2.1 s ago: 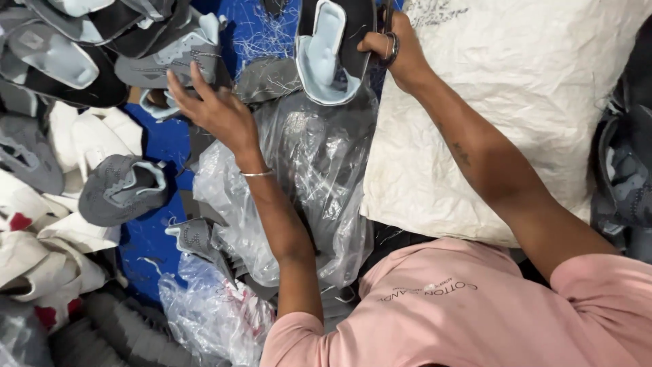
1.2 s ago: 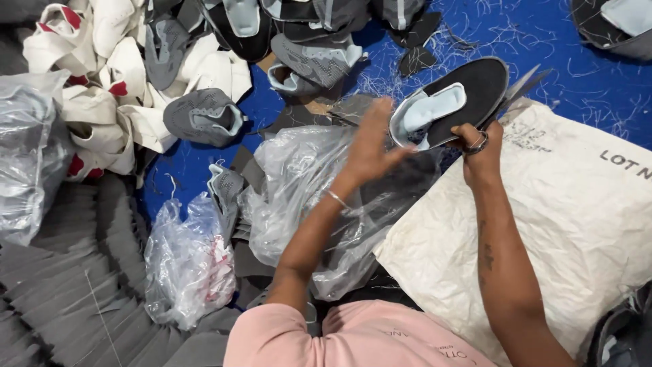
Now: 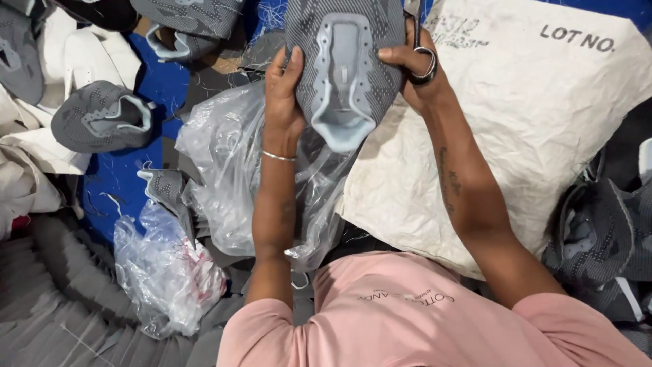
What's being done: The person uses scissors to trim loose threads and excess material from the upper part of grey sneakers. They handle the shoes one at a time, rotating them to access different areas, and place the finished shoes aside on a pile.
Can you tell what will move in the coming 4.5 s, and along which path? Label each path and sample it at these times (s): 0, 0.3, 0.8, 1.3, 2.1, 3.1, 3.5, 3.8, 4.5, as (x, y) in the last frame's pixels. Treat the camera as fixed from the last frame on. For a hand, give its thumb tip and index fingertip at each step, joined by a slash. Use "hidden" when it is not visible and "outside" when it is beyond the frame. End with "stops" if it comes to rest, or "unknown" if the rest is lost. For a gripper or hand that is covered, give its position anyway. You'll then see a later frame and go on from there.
metal scissors with black handles: (416, 25) (424, 32) (420, 34) (352, 48) (354, 52) (409, 48) (399, 45) (348, 46) (337, 62)
grey sneaker upper with light blue lining: (344, 61) (354, 48) (352, 28) (257, 27) (275, 34) (356, 53) (332, 45) (268, 41) (259, 41)
left hand: (300, 53)/(311, 43) (302, 52)/(296, 49) (321, 55)/(324, 58) (259, 53)/(259, 45) (281, 55)/(284, 47) (356, 91)/(355, 77) (306, 55)/(307, 38) (280, 54)/(274, 37) (279, 48)/(280, 44)
right hand: (387, 57)/(380, 15) (390, 55)/(383, 20) (383, 46)/(381, 16) (353, 65)/(367, 33) (350, 69)/(356, 47) (387, 38)/(402, 28) (371, 40)/(390, 37) (362, 60)/(365, 36) (359, 75)/(351, 55)

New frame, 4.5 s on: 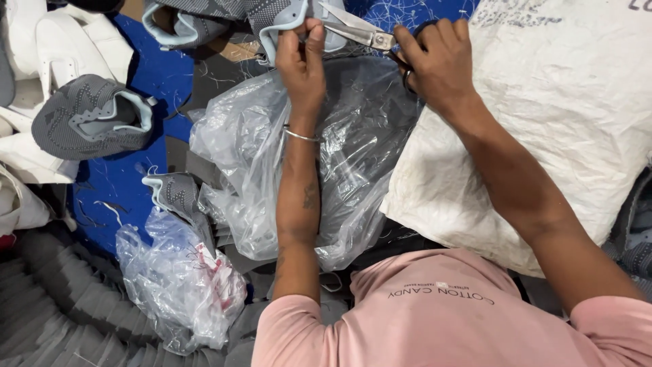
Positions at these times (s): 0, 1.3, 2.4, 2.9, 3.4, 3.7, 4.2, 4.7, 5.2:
metal scissors with black handles: (380, 41) (467, 4) (473, 18) (465, 19) (472, 19) (459, 20) (454, 21) (392, 51) (414, 23)
grey sneaker upper with light blue lining: (290, 20) (407, 0) (410, 21) (417, 18) (331, 15) (361, 24) (376, 51) (253, 37) (276, 20)
left hand: (316, 29)/(315, 23) (387, 40)/(369, 37) (371, 32)/(350, 39) (423, 69)/(393, 13) (295, 47)/(316, 24) (328, 64)/(339, 33) (366, 54)/(367, 31) (345, 38)/(339, 6) (314, 65)/(299, 38)
right hand: (404, 55)/(400, 33) (432, 24)/outside (435, 37)/outside (426, 45)/(427, 20) (445, 5)/outside (426, 28)/(436, 5) (424, 27)/(441, 10) (387, 67)/(406, 60) (400, 45)/(419, 38)

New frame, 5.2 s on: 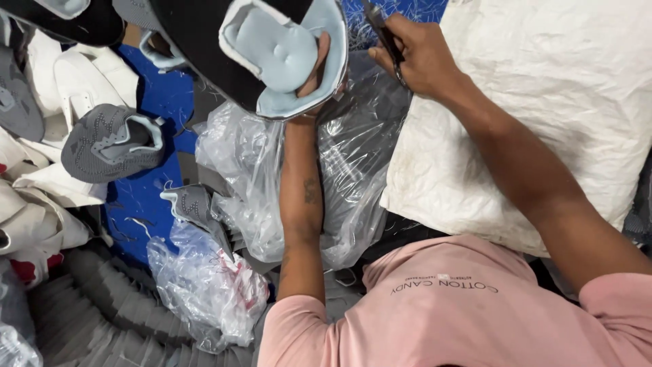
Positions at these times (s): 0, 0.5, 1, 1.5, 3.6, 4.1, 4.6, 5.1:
metal scissors with black handles: (382, 33) (372, 6) (378, 1) outside hidden outside outside outside
grey sneaker upper with light blue lining: (260, 49) outside outside hidden hidden hidden hidden hidden
left hand: (300, 84)/(285, 62) (285, 65)/(264, 33) (378, 31)/outside (357, 68)/(353, 47) (281, 87)/(276, 83) (291, 78)/(287, 77) (305, 80)/(290, 73) (344, 173)/(319, 151)
right hand: (372, 55)/(390, 46) (371, 41)/(385, 32) (370, 37)/(375, 21) (366, 31)/(381, 32) outside outside outside (426, 2)/outside

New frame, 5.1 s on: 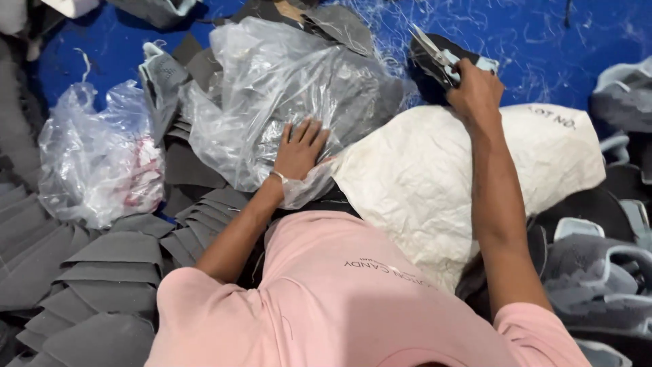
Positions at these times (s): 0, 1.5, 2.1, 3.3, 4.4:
metal scissors with black handles: (444, 61) (438, 38) (431, 32) (470, 38) (467, 23)
grey sneaker upper with light blue lining: (448, 66) (430, 32) (419, 21) outside (404, 21)
left hand: (331, 157)/(324, 127) (363, 192)/(358, 169) (353, 190)/(359, 159) (394, 0)/outside (368, 9)/outside
right hand: (457, 89)/(457, 68) (439, 71)/(449, 48) (428, 66)/(447, 35) (455, 14)/(439, 32) (443, 27)/(449, 22)

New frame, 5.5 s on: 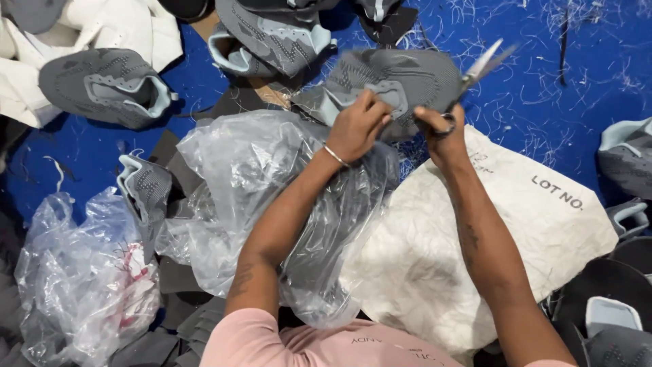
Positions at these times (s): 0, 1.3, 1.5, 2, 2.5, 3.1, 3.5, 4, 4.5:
metal scissors with black handles: (466, 84) (446, 111) (434, 117) (428, 114) (372, 141) (433, 92) (439, 143) (398, 124) (394, 125)
grey sneaker upper with light blue lining: (392, 90) (379, 113) (383, 120) (345, 110) (344, 82) (381, 108) (373, 138) (327, 110) (338, 122)
left hand: (387, 118)/(387, 110) (377, 126)/(369, 95) (386, 132)/(378, 105) (351, 104)/(346, 104) (333, 92)/(329, 91) (360, 120)/(361, 114) (306, 99)/(285, 75) (313, 105)/(306, 93) (310, 105)/(312, 96)
right hand: (424, 109)/(423, 101) (420, 116)/(423, 100) (411, 124)/(414, 110) (398, 130)/(407, 116) (381, 152)/(359, 158) (398, 119)/(398, 99) (411, 139)/(405, 114) (406, 137)/(415, 121) (411, 132)/(415, 120)

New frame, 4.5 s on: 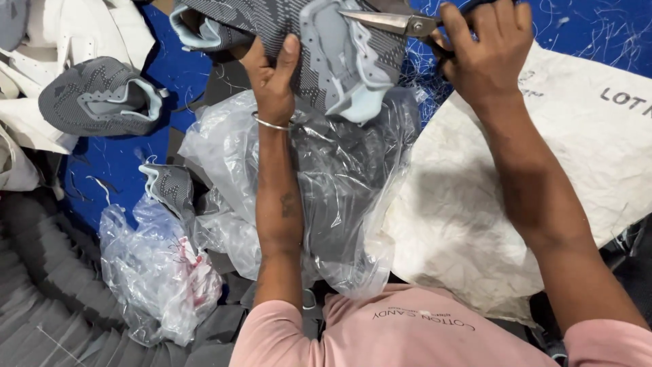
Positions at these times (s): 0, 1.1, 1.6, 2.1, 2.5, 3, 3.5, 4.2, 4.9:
metal scissors with black handles: (418, 26) (417, 30) (429, 22) (400, 35) (400, 32) (391, 38) (392, 33) (390, 37) (493, 34)
grey sneaker upper with light blue lining: (334, 49) (335, 64) (337, 43) (348, 43) (343, 40) (345, 45) (344, 41) (343, 29) (399, 44)
left hand: (288, 39)/(289, 22) (293, 44)/(300, 42) (292, 33)/(298, 35) (308, 31)/(308, 11) (302, 33)/(304, 26) (310, 35)/(311, 16) (305, 36)/(307, 18) (305, 30)/(303, 18) (341, 32)/(333, 14)
right hand: (446, 30)/(450, 11) (452, 33)/(451, 18) (435, 44)/(446, 32) (426, 56)/(435, 34) (425, 48)/(426, 37) (423, 52)/(429, 32) (415, 52)/(420, 24) (421, 39)/(423, 31) (456, 25)/(460, 23)

